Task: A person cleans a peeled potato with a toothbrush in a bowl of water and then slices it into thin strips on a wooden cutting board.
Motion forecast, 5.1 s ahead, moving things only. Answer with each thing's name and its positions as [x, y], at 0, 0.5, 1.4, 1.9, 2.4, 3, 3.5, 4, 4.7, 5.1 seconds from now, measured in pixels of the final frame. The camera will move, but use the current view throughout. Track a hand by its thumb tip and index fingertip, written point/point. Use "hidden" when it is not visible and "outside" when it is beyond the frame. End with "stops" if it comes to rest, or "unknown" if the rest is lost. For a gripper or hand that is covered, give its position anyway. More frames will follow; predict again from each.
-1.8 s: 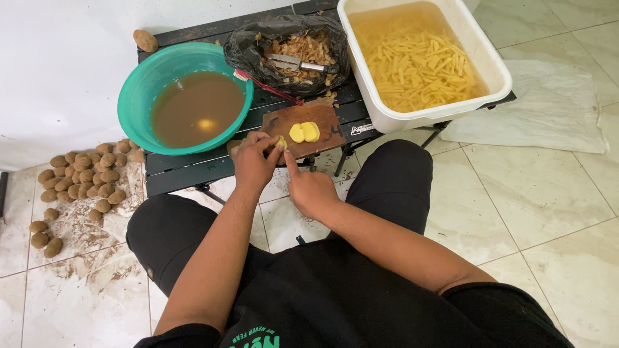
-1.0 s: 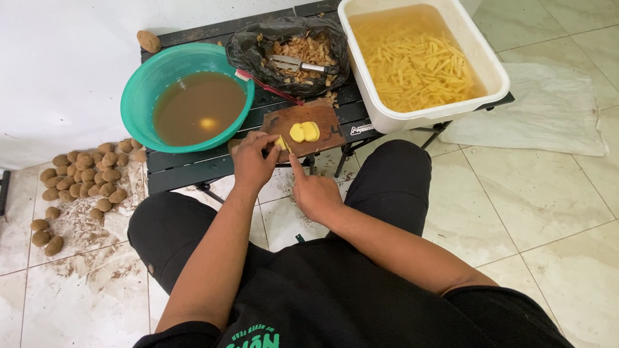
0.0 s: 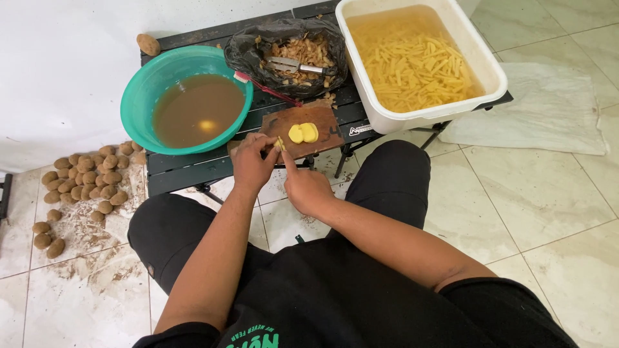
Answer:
small knife with yellow-orange handle: [285, 153] [286, 155] [286, 155] [282, 153] [288, 153] [282, 154] [288, 158] [289, 152] [297, 159] [306, 156]
round yellow potato slice: [296, 134] [296, 134] [296, 134] [296, 134] [296, 134] [296, 134] [296, 134] [296, 134] [296, 134] [284, 119]
left hand: [277, 147]/[276, 140] [277, 148]/[275, 141] [276, 148]/[274, 140] [277, 148]/[275, 140] [276, 147]/[274, 142] [276, 147]/[274, 141] [275, 148]/[273, 142] [273, 152]/[271, 137] [301, 143]/[293, 126] [294, 131]/[287, 108]
right hand: [288, 178]/[287, 152] [292, 184]/[289, 155] [290, 184]/[287, 155] [287, 182]/[284, 154] [292, 179]/[289, 151] [287, 184]/[284, 156] [297, 175]/[293, 149] [302, 164]/[290, 140] [309, 173]/[302, 156] [317, 176]/[310, 150]

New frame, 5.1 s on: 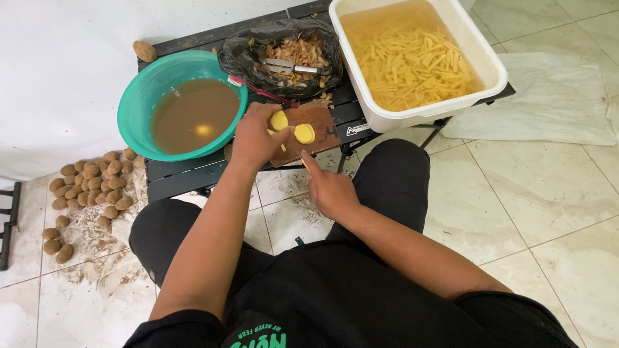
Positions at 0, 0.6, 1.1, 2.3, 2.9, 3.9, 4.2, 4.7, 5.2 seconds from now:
small knife with yellow-orange handle: [302, 158] [291, 146] [285, 159] [282, 158] [282, 157] [275, 153] [277, 156] [279, 153] [275, 157]
round yellow potato slice: [279, 121] [265, 147] stops
left hand: [289, 133]/[281, 110] [277, 157]/[263, 135] [275, 153]/[268, 139] [272, 153]/[268, 138] [272, 153]/[267, 138] [271, 153]/[266, 139] stops
right hand: [313, 178]/[305, 152] [301, 167]/[295, 142] [294, 186]/[286, 158] [288, 188]/[284, 158] [290, 187]/[284, 157] [280, 181]/[278, 153] [283, 191]/[281, 160] [286, 183]/[283, 154] [280, 186]/[278, 158]

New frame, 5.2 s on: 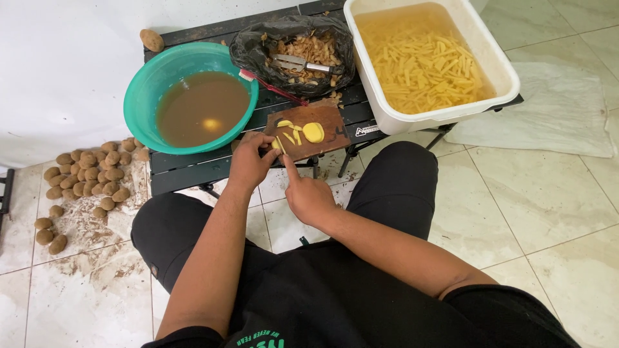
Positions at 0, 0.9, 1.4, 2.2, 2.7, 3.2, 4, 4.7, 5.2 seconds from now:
small knife with yellow-orange handle: [285, 156] [290, 154] [282, 154] [281, 154] [287, 156] [293, 151] [294, 156] [303, 151] [310, 160]
left hand: [278, 151]/[273, 140] [277, 151]/[272, 140] [277, 149]/[272, 139] [277, 150]/[272, 139] [278, 148]/[272, 140] [270, 143]/[269, 142] [270, 146]/[267, 153] [286, 143]/[290, 137] [318, 142]/[315, 123]
right hand: [290, 185]/[288, 156] [296, 185]/[293, 156] [290, 188]/[286, 158] [289, 188]/[285, 157] [295, 180]/[290, 153] [302, 175]/[296, 148] [302, 178]/[294, 151] [313, 165]/[300, 141] [316, 172]/[309, 152]

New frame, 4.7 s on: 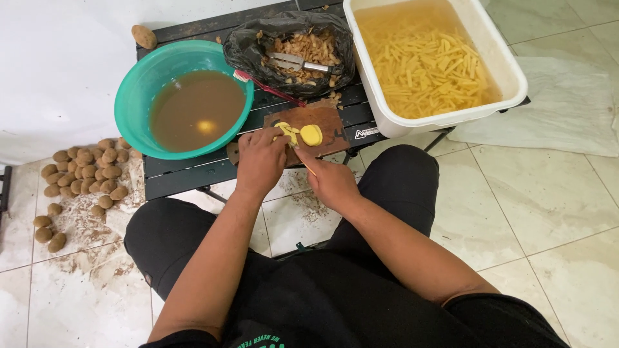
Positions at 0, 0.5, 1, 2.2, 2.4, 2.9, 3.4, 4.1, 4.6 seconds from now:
small knife with yellow-orange handle: [300, 157] [307, 164] [306, 158] [287, 157] [285, 157] [284, 154] [290, 153] [282, 160] [281, 159]
round yellow potato slice: [310, 134] [314, 135] [308, 117] [273, 146] stops
left hand: [283, 148]/[287, 141] [316, 145]/[313, 125] [313, 130]/[307, 106] [279, 156]/[272, 138] stops
right hand: [310, 170]/[297, 146] [313, 177]/[307, 157] [315, 178]/[309, 154] [296, 189]/[290, 160] [294, 189]/[288, 160] [290, 184]/[286, 153] [297, 182]/[294, 153] [292, 190]/[285, 160] [293, 193]/[284, 161]

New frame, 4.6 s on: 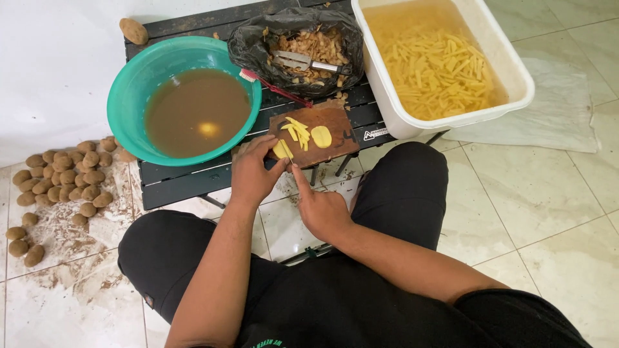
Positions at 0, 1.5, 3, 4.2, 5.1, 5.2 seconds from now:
right hand: [305, 198]/[296, 166] [303, 192]/[296, 160] [301, 193]/[294, 161] [307, 185]/[302, 155] [300, 191]/[294, 158] [301, 192]/[295, 160]

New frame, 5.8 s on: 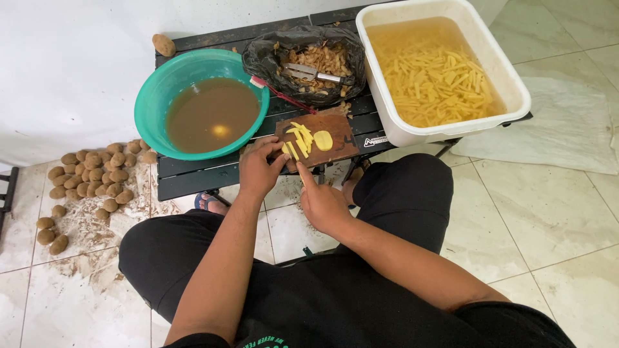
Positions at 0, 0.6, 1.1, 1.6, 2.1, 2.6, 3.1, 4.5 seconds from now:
small knife with yellow-orange handle: [297, 162] [292, 162] [290, 160] [298, 167] [305, 159] [304, 164] [310, 173] [310, 172]
left hand: [287, 153]/[282, 143] [285, 154]/[281, 144] [285, 154]/[281, 145] [286, 154]/[281, 145] [287, 153]/[282, 143] [288, 157]/[286, 146] [295, 160]/[300, 147] [282, 134]/[281, 133]
right hand: [306, 189]/[301, 161] [299, 191]/[296, 161] [296, 188]/[293, 159] [307, 195]/[302, 168] [314, 183]/[308, 158] [307, 177]/[302, 156] [315, 196]/[309, 173] [325, 189]/[315, 172]

